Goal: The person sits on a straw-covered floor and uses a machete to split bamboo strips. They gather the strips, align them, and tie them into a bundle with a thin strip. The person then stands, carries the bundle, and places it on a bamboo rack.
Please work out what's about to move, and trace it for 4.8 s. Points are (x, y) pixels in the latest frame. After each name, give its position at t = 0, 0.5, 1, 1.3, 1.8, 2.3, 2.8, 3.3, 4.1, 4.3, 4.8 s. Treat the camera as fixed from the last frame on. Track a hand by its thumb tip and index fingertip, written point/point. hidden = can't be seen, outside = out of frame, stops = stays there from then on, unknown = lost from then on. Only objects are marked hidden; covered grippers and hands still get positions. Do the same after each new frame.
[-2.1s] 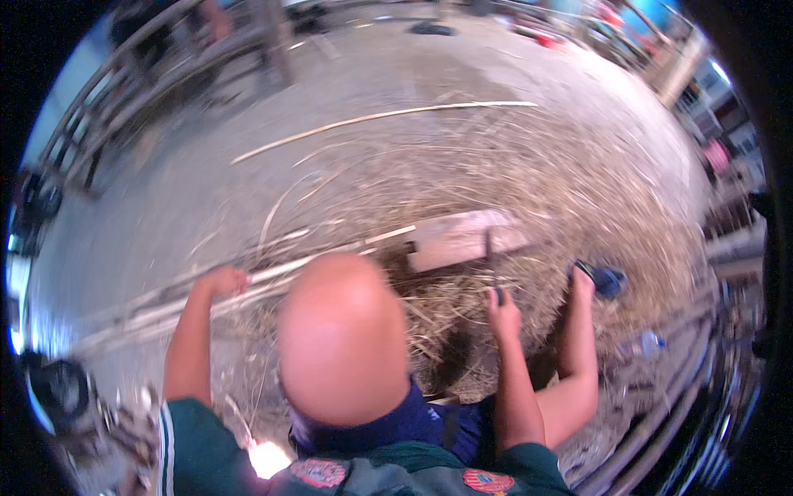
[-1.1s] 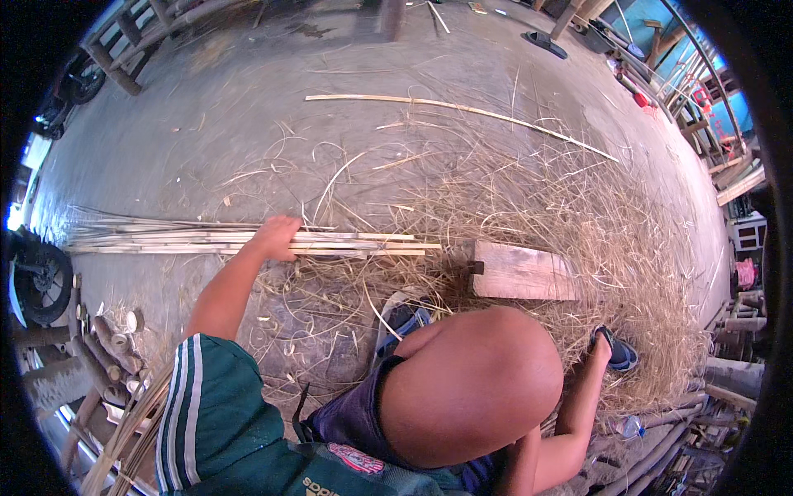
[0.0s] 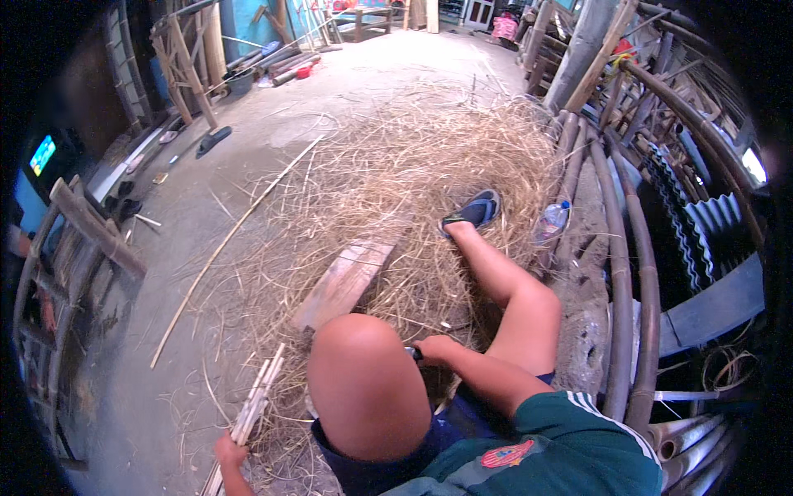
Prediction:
bundle of split bamboo strips: (238, 436) (135, 377) (235, 365) (325, 340) (283, 305) (311, 251) (315, 243) (336, 225) (354, 244) (323, 248) (304, 298)
machete: (413, 353) (407, 349) (392, 351) stops
left hand: (242, 449)/(227, 433) (152, 365)/(135, 349) (360, 202)/(343, 192) (382, 288)/(360, 252) (291, 327)/(268, 299) (292, 333)/(267, 306) (281, 332)/(256, 306) (284, 347)/(262, 313) (312, 359)/(289, 315) (282, 352)/(258, 321) (293, 358)/(277, 328)
right hand: (419, 364)/(416, 348) (418, 349)/(420, 344) (270, 323)/(273, 308) (357, 267)/(343, 267) (440, 195)/(405, 191) (376, 219)/(340, 224) (373, 214)/(337, 216) (375, 217)/(334, 223) (372, 225)/(336, 224) (368, 217)/(331, 223) (360, 214)/(331, 220)

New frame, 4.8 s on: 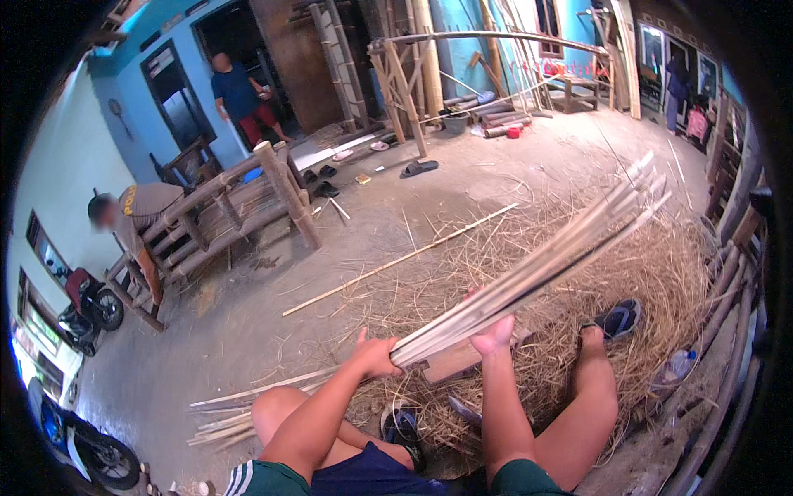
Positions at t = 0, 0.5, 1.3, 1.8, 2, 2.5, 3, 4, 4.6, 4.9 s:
bundle of split bamboo strips: (434, 337) (440, 347) (439, 343) (400, 289) (379, 242) (360, 251) (368, 263) (377, 279) (362, 253) (404, 218)
left hand: (398, 375)/(401, 347) (417, 390)/(411, 351) (407, 373)/(411, 342) (376, 319)/(374, 296) (348, 280)/(347, 259) (337, 286)/(328, 265) (342, 305)/(344, 284) (342, 319)/(347, 306) (426, 199)/(422, 174) (513, 149)/(476, 108)
right hand: (511, 293)/(484, 287) (535, 306)/(507, 292) (509, 305)/(485, 292) (487, 297)/(477, 290) (493, 309)/(488, 300) (505, 329)/(493, 327) (476, 340)/(474, 338) (464, 309)/(472, 296) (283, 340)/(294, 294) (309, 284)/(320, 248)

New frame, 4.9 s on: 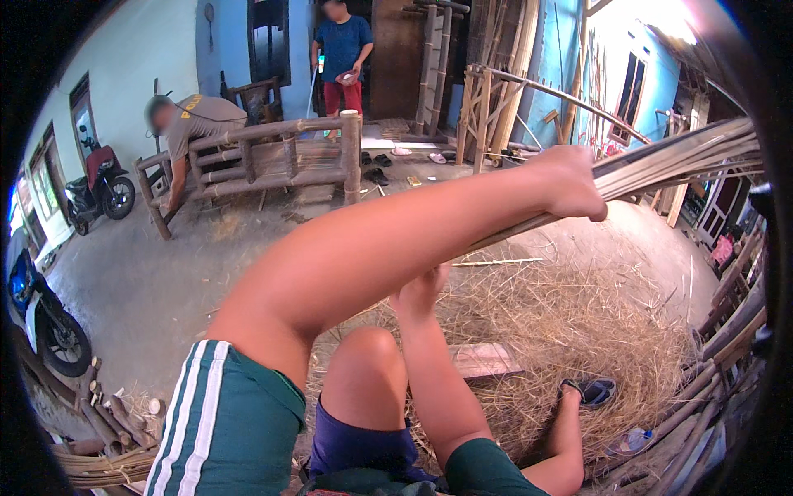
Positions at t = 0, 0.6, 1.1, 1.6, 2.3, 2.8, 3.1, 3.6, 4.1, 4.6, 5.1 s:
bundle of split bamboo strips: (508, 232) (453, 245) (440, 267) (449, 247) (362, 263) (306, 249) (286, 231) (315, 215) (373, 218) (514, 286) (508, 373)
left hand: (596, 219)/(579, 180) (312, 318)/(306, 262) (309, 314)/(308, 273) (361, 334)/(365, 297) (331, 344)/(324, 297) (313, 322)/(300, 303) (300, 349)/(279, 331) (305, 354)/(295, 342) (292, 366)/(263, 335) (300, 414)/(311, 395) (357, 433)/(362, 434)
right hand: (411, 249)/(419, 225) (583, 196)/(577, 168) (584, 216)/(577, 189) (651, 141)/(594, 110) (527, 68)/(517, 77) (303, 74)/(319, 69) (255, 158)/(272, 144) (275, 167)/(299, 141) (395, 120)/(412, 121) (584, 219)/(600, 218) (517, 350)/(553, 362)

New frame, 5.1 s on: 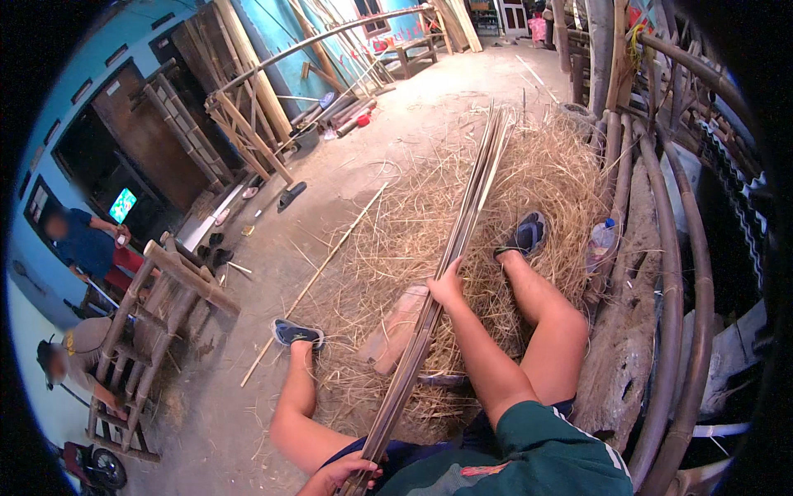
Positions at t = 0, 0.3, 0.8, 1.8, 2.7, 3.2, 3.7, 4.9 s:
bundle of split bamboo strips: (431, 310) (434, 309) (427, 331) (431, 329) (435, 325) (434, 333) (430, 327) (369, 396)
left hand: (374, 468)/(383, 462) (375, 471)/(385, 464) (365, 478)/(389, 474) (366, 476)/(385, 473) (365, 475)/(384, 475) (386, 478)/(393, 476) (389, 477)/(389, 460) outside
right hand: (425, 281)/(464, 257) (444, 289)/(462, 285) (447, 293)/(424, 308) (436, 302)/(441, 301) (445, 291)/(443, 295) (438, 297)/(448, 297) (442, 291)/(437, 299) (418, 280)/(417, 278)

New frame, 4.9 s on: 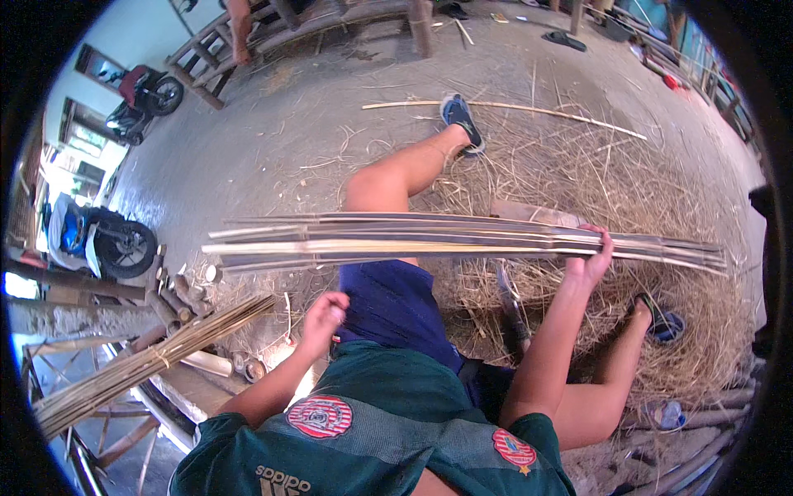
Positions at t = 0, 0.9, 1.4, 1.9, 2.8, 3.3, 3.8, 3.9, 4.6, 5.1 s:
bundle of split bamboo strips: (458, 238) (438, 239) (424, 245) (429, 243) (433, 245) (443, 246) (437, 243) (436, 243) (477, 236) (434, 230)
left hand: (334, 312)/(342, 293) (226, 234)/(228, 205) (221, 246)/(237, 201) (230, 233)/(246, 198) (235, 227)/(241, 200) (239, 224)/(244, 200) (237, 226)/(242, 201) (237, 226)/(242, 201) (220, 236)/(232, 211) (233, 232)/(238, 213)
right hand: (604, 232)/(604, 229) (447, 244)/(455, 239) (428, 242)/(438, 232) (414, 266)/(422, 255) (407, 273)/(413, 267) (410, 297)/(403, 286) (403, 282)/(403, 270) (400, 282)/(402, 269) (396, 251)/(395, 214) (393, 226)/(399, 213)

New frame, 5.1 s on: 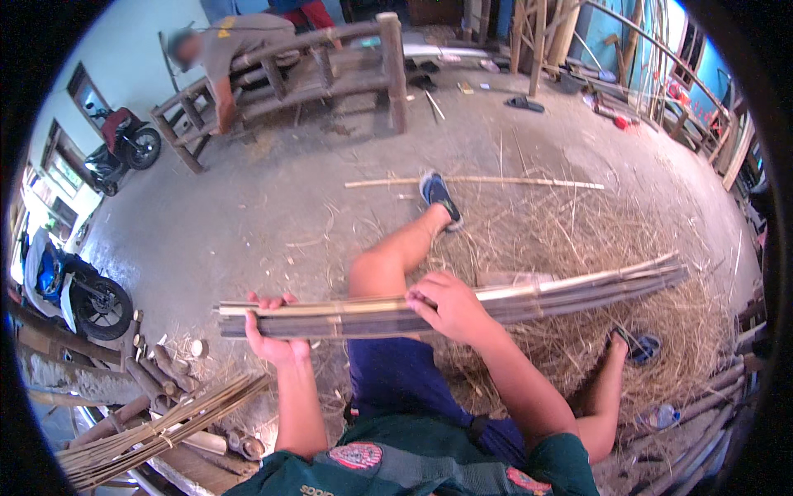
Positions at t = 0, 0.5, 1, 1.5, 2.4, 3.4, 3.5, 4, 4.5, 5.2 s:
bundle of split bamboo strips: (446, 310) (460, 308) (465, 304) (497, 295) (531, 283) (455, 305) (455, 303) (446, 276) (428, 284) (433, 296)
left hand: (246, 315)/(249, 295) (254, 316)/(256, 303) (246, 305)/(250, 292) (245, 282)/(250, 292) (224, 297)/(236, 299) (203, 343)/(198, 322) (203, 323)/(202, 319) (245, 257)/(246, 265) (256, 260)/(261, 262) (193, 278)/(213, 265)
right hand: (410, 309)/(413, 297) (407, 313)/(413, 303) (404, 295)/(407, 291) (550, 290)/(557, 287) (590, 261)/(588, 263) (594, 273)/(591, 277) (592, 272)/(588, 275) (562, 253)/(590, 255) (448, 294)/(445, 267) (449, 303)/(445, 280)

